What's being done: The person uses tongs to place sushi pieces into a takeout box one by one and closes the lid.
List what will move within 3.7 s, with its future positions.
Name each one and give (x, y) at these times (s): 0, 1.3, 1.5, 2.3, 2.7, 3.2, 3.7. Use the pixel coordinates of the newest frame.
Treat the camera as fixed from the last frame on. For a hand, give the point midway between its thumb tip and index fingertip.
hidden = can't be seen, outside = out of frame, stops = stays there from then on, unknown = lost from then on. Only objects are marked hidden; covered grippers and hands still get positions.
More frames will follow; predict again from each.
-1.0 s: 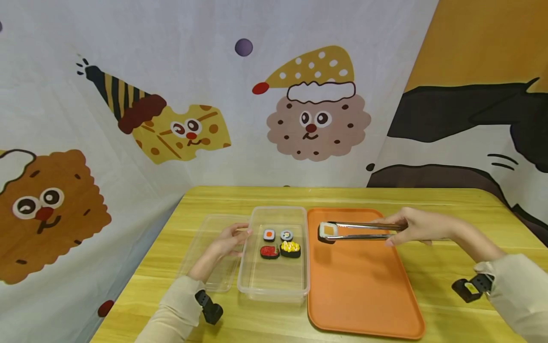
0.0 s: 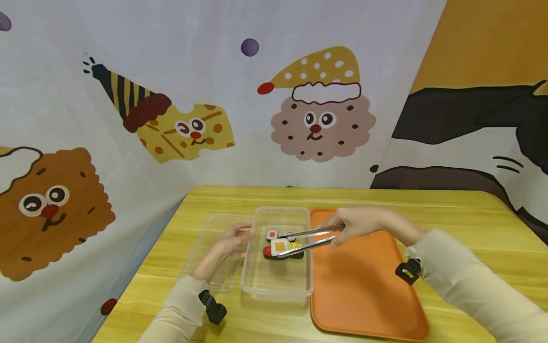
metal tongs: (319, 238) (304, 261) (304, 261) (314, 245) (335, 229) (370, 218) (408, 224)
square sushi roll with yellow-orange center: (280, 248) (270, 273) stops
right hand: (325, 242) (306, 263) (306, 264) (315, 250) (333, 233) (368, 221) (408, 226)

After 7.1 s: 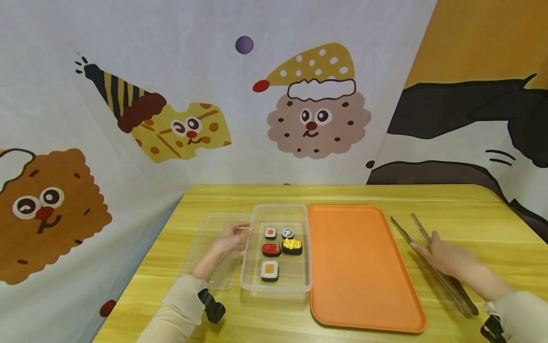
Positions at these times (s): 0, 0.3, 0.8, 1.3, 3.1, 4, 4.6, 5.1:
clear plastic box lid: (214, 250) (214, 250) (214, 250) (214, 250) (213, 251) (205, 225) (246, 208) (278, 208)
left hand: (253, 226) (252, 227) (240, 221) (214, 227) (194, 234) (181, 210) (220, 191) (251, 192)

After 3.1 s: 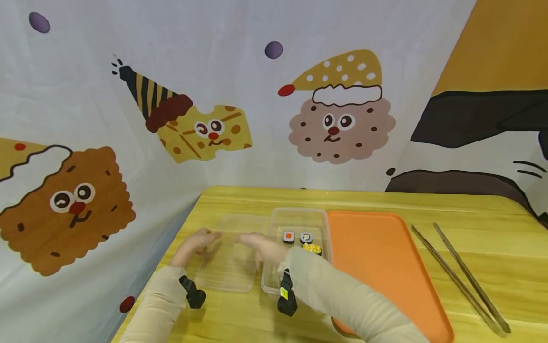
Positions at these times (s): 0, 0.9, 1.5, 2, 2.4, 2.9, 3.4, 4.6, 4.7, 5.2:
clear plastic box lid: (233, 252) (229, 226) (271, 210) (302, 212) (312, 208) (305, 200) (303, 213) (301, 239) (301, 242) (301, 244)
left hand: (214, 235) (203, 210) (242, 193) (273, 194) (283, 206) (276, 199) (273, 214) (275, 223) (276, 224) (276, 230)

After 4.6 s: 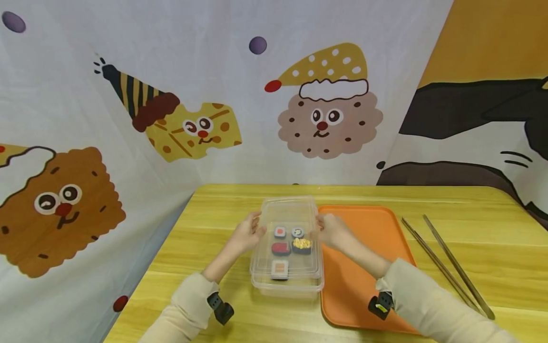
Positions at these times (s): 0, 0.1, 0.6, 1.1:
right hand: (314, 227) (314, 229) (317, 235) (315, 243)

